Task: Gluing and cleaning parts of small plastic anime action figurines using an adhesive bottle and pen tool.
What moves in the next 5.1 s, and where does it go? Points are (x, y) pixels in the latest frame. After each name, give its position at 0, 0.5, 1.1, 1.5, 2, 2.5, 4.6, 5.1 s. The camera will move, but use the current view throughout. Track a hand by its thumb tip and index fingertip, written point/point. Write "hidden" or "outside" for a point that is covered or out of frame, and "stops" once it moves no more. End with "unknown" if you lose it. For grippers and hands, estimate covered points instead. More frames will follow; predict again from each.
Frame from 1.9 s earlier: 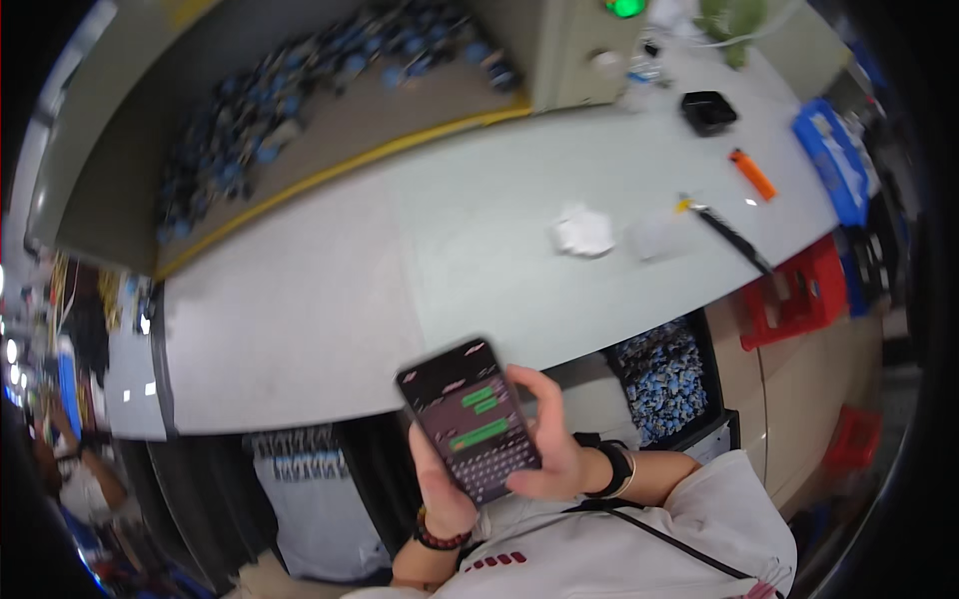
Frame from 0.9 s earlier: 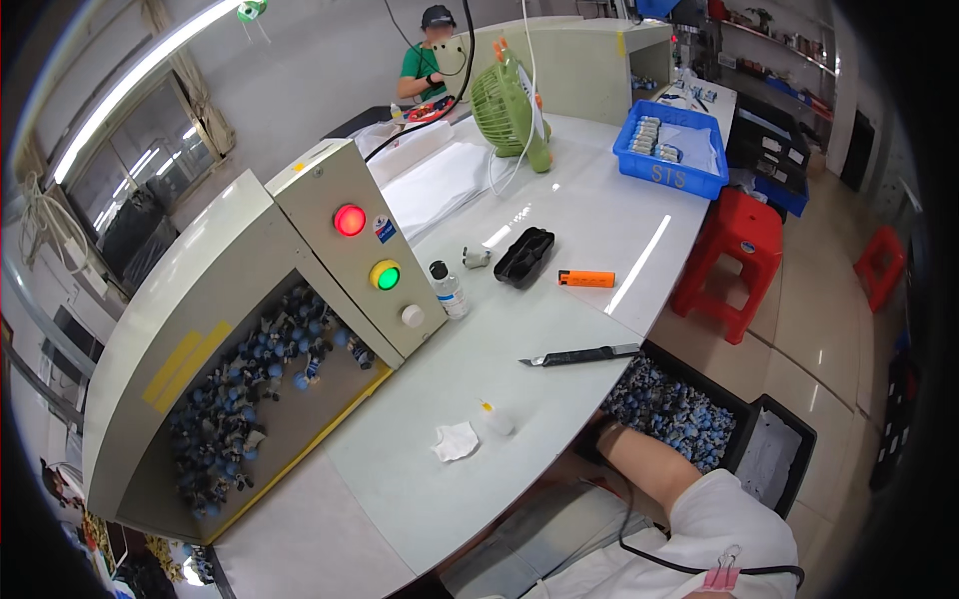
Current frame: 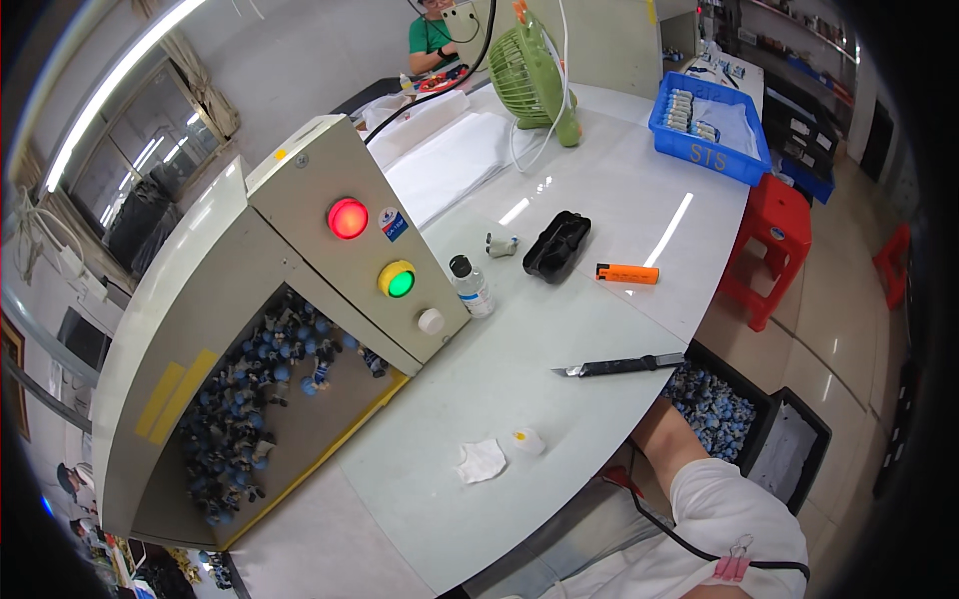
translucent glue bottle with yellow needle tip: (527, 442) (527, 442) (527, 442) (527, 442) (527, 442) (527, 442) (544, 487) (518, 531)
left hand: outside outside outside outside outside (268, 481)/(233, 462) (458, 564)/(439, 535) (441, 569)/(436, 533)
right hand: (608, 400)/(599, 392) (642, 388)/(633, 379) (667, 413)/(659, 405) (649, 395)/(639, 390) (679, 331)/(668, 328) (770, 304)/(762, 287) (536, 504)/(511, 469) (568, 541)/(505, 520)

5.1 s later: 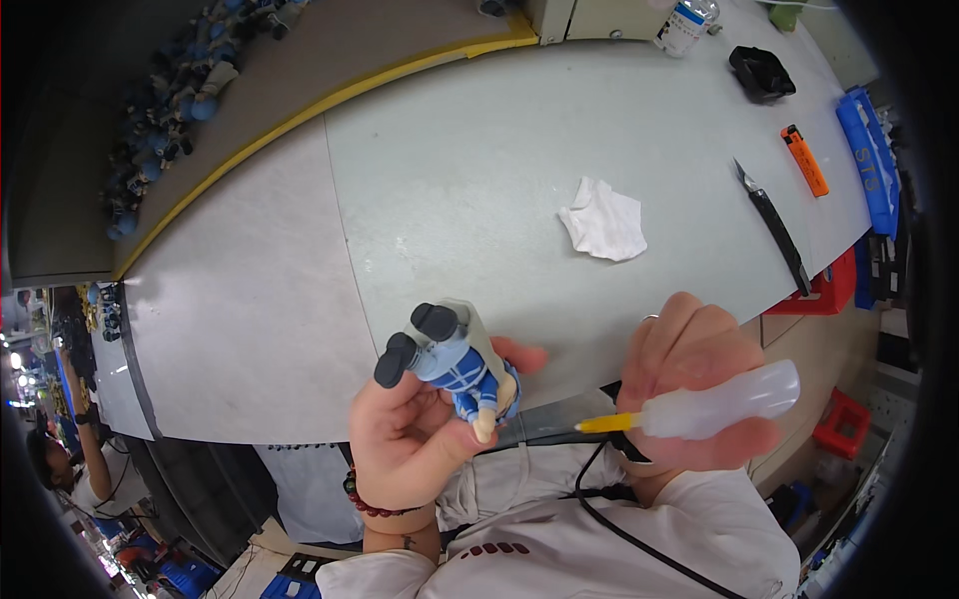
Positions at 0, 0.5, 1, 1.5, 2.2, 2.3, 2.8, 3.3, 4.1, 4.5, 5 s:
blue-haired anime figurine: (457, 367) (465, 373) (467, 366) (405, 356) (482, 471) (484, 471) (507, 464) (527, 464) (492, 499) (484, 508) (490, 498)
translucent glue bottle with yellow needle tip: (707, 407) (679, 403) (669, 410) (747, 363) (673, 466) (671, 464) (641, 469) (653, 473) (759, 370) (753, 373) (746, 378)
left hand: (496, 430)/(472, 327) (501, 441)/(481, 349) (499, 430)/(477, 337) (416, 413)/(434, 336) (524, 443)/(470, 425) (531, 442)/(472, 425) (511, 425)/(484, 425) (506, 435)/(495, 417) (542, 457)/(454, 453) (539, 469)/(449, 464) (538, 457)/(464, 451)
right hand: (777, 460)/(683, 372) (674, 451)/(610, 367) (692, 430)/(618, 370) (811, 367)/(733, 338) (675, 538)/(649, 440) (670, 532)/(644, 437) (620, 523)/(611, 428) (643, 520)/(625, 428) (804, 405)/(762, 327) (799, 408)/(752, 341) (788, 415)/(742, 344)

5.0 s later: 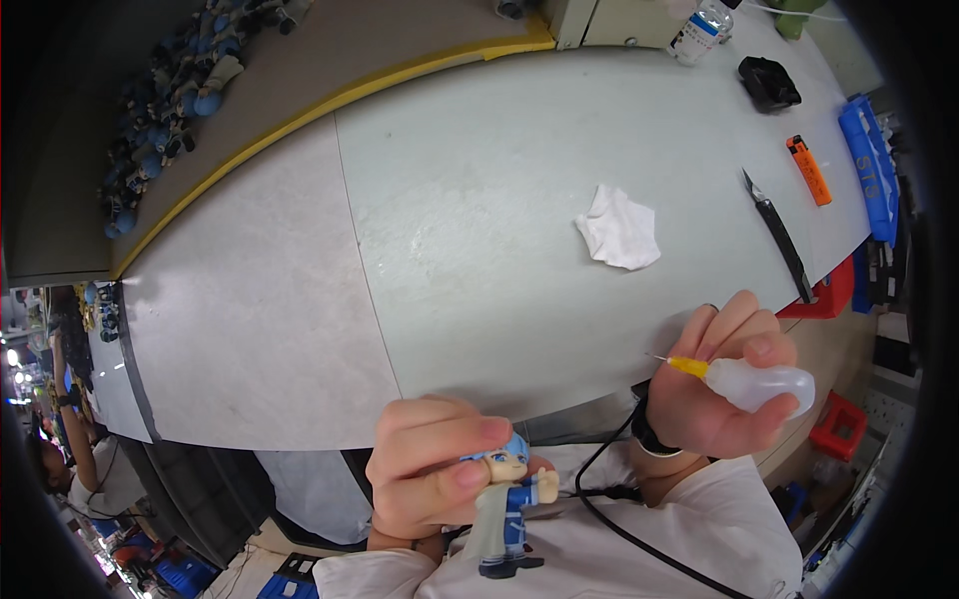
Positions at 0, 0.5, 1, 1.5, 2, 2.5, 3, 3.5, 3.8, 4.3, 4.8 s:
blue-haired anime figurine: (505, 505) (503, 506) (506, 506) (502, 489) (485, 447) (473, 469) (469, 464) (461, 457) (434, 480) (442, 470) (460, 444)
translucent glue bottle with yellow needle tip: (754, 385) (748, 388) (747, 389) (751, 390) (747, 393) (749, 365) (703, 226) stops
black craft knife: (782, 238) (782, 238) (782, 238) (782, 238) (782, 238) (782, 238) (782, 238) (780, 260) (797, 256) (627, 411) (558, 440)
left hand: (550, 462)/(484, 460) (545, 466)/(493, 461) (545, 491)/(474, 451) (507, 463)/(503, 414) (524, 537)/(492, 419) (542, 518)/(472, 433) (540, 525)/(465, 439) (548, 517)/(479, 405) (555, 489)/(470, 416) (542, 514)/(471, 408) (506, 462)/(462, 389)
right hand: (792, 421)/(751, 353) (786, 420)/(739, 355) (784, 424)/(733, 356) (788, 423)/(738, 355) (786, 418)/(736, 356) (766, 414)/(760, 303) (691, 250)/(728, 177) (774, 243)/(782, 224) (806, 257)/(800, 247) (627, 406)/(608, 368) (573, 443)/(559, 406)

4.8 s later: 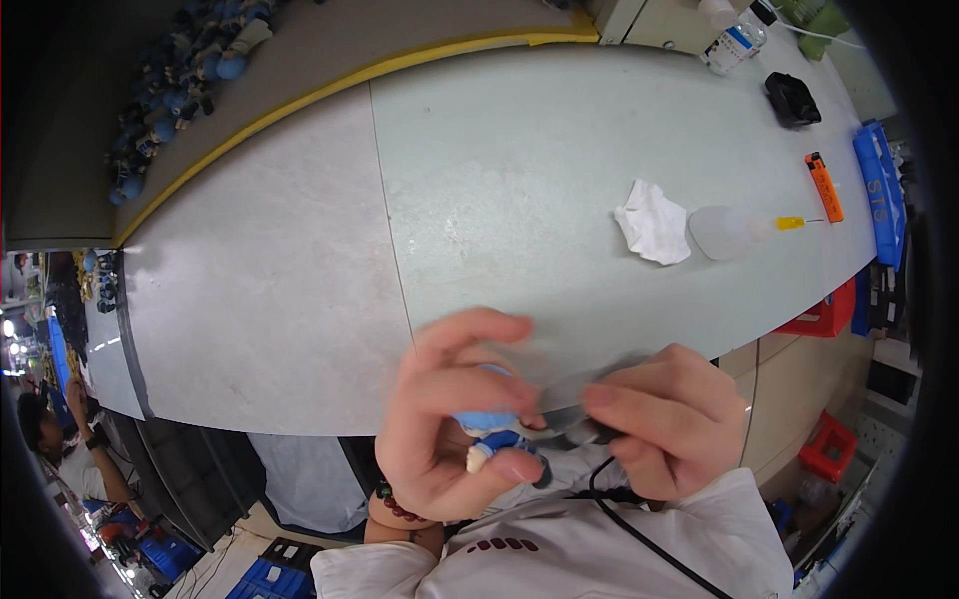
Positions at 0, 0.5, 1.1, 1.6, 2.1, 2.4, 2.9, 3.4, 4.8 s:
blue-haired anime figurine: (491, 431) (476, 428) (512, 433) (514, 429) (514, 426) (515, 424) (514, 424) (512, 421) (501, 413)
black craft knife: (592, 428) (583, 440) (574, 456) (580, 450) (578, 448) (577, 446) (577, 449) (575, 447) (593, 439)
left hand: (536, 450)/(497, 374) (487, 455)/(477, 347) (541, 480)/(486, 335) (551, 484)/(507, 365) (548, 477)/(506, 365) (546, 473)/(512, 368) (542, 466)/(511, 367) (546, 473)/(512, 362) (531, 456)/(485, 360)
right hand: (597, 434)/(591, 395) (582, 453)/(578, 407) (566, 459)/(571, 414) (568, 456)/(579, 412) (567, 451)/(579, 409) (568, 450)/(577, 411) (569, 459)/(584, 420) (562, 465)/(589, 419) (572, 449)/(591, 407)

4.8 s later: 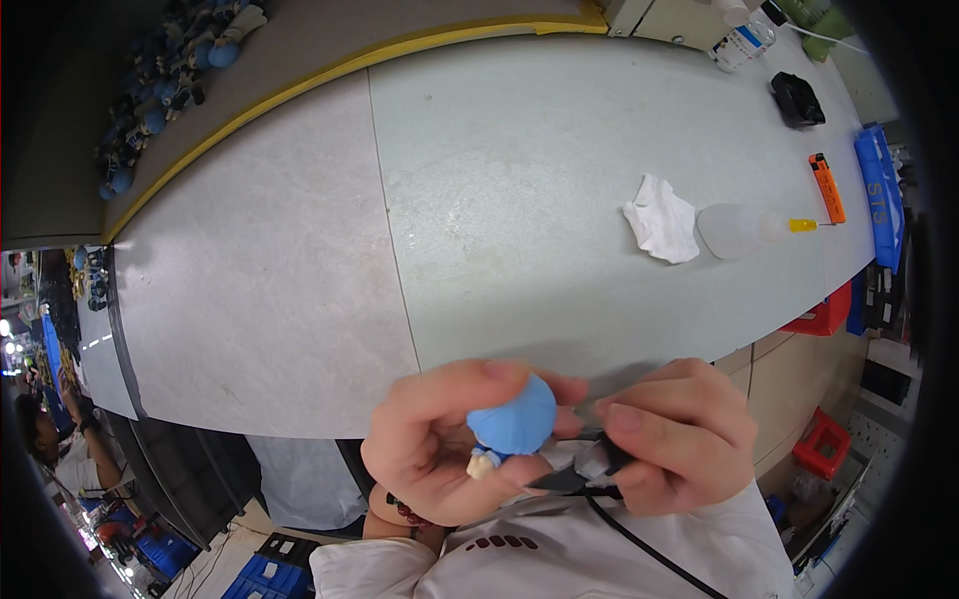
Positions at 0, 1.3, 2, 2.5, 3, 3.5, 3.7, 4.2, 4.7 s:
blue-haired anime figurine: (508, 425) (491, 420) (508, 422) (511, 421) (517, 421) (513, 419) (529, 411) (429, 387) (338, 432)
black craft knife: (607, 454) (661, 397) (611, 435) (583, 438) (585, 437) (602, 437) (695, 420) (847, 388) (800, 326)
left hand: (539, 469)/(491, 369) (516, 445)/(524, 354) (533, 470)/(515, 363) (540, 478)/(510, 360) (532, 450)/(528, 353) (542, 455)/(520, 356) (562, 456)/(544, 358) (428, 468)/(421, 382) (327, 483)/(307, 406)
right hand: (580, 459)/(604, 418) (651, 386)/(656, 354) (609, 442)/(632, 419) (559, 444)/(605, 432) (552, 446)/(601, 431) (582, 458)/(625, 433) (688, 432)/(720, 401) (860, 404)/(848, 376) (805, 357)/(805, 289)

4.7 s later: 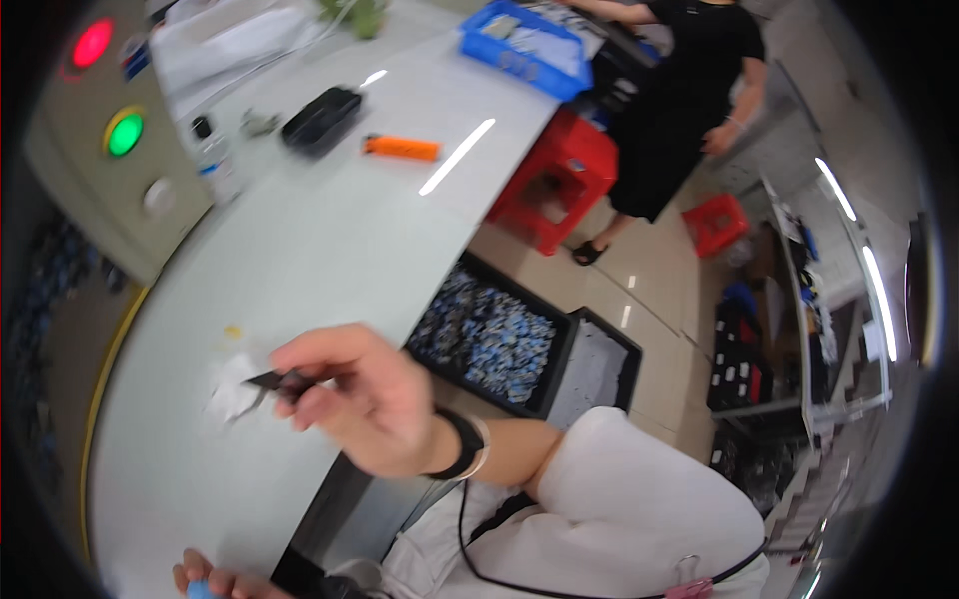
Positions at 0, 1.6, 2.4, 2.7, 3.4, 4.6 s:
blue-haired anime figurine: (202, 590) outside stops
black craft knife: (294, 383) (338, 588) stops
left hand: outside/(184, 584) outside/(296, 597) outside/(301, 598) outside/(301, 598) outside outside
right hand: (320, 395)/(296, 342) (348, 588)/(323, 578) (341, 591)/(327, 585) outside/(328, 592) stops

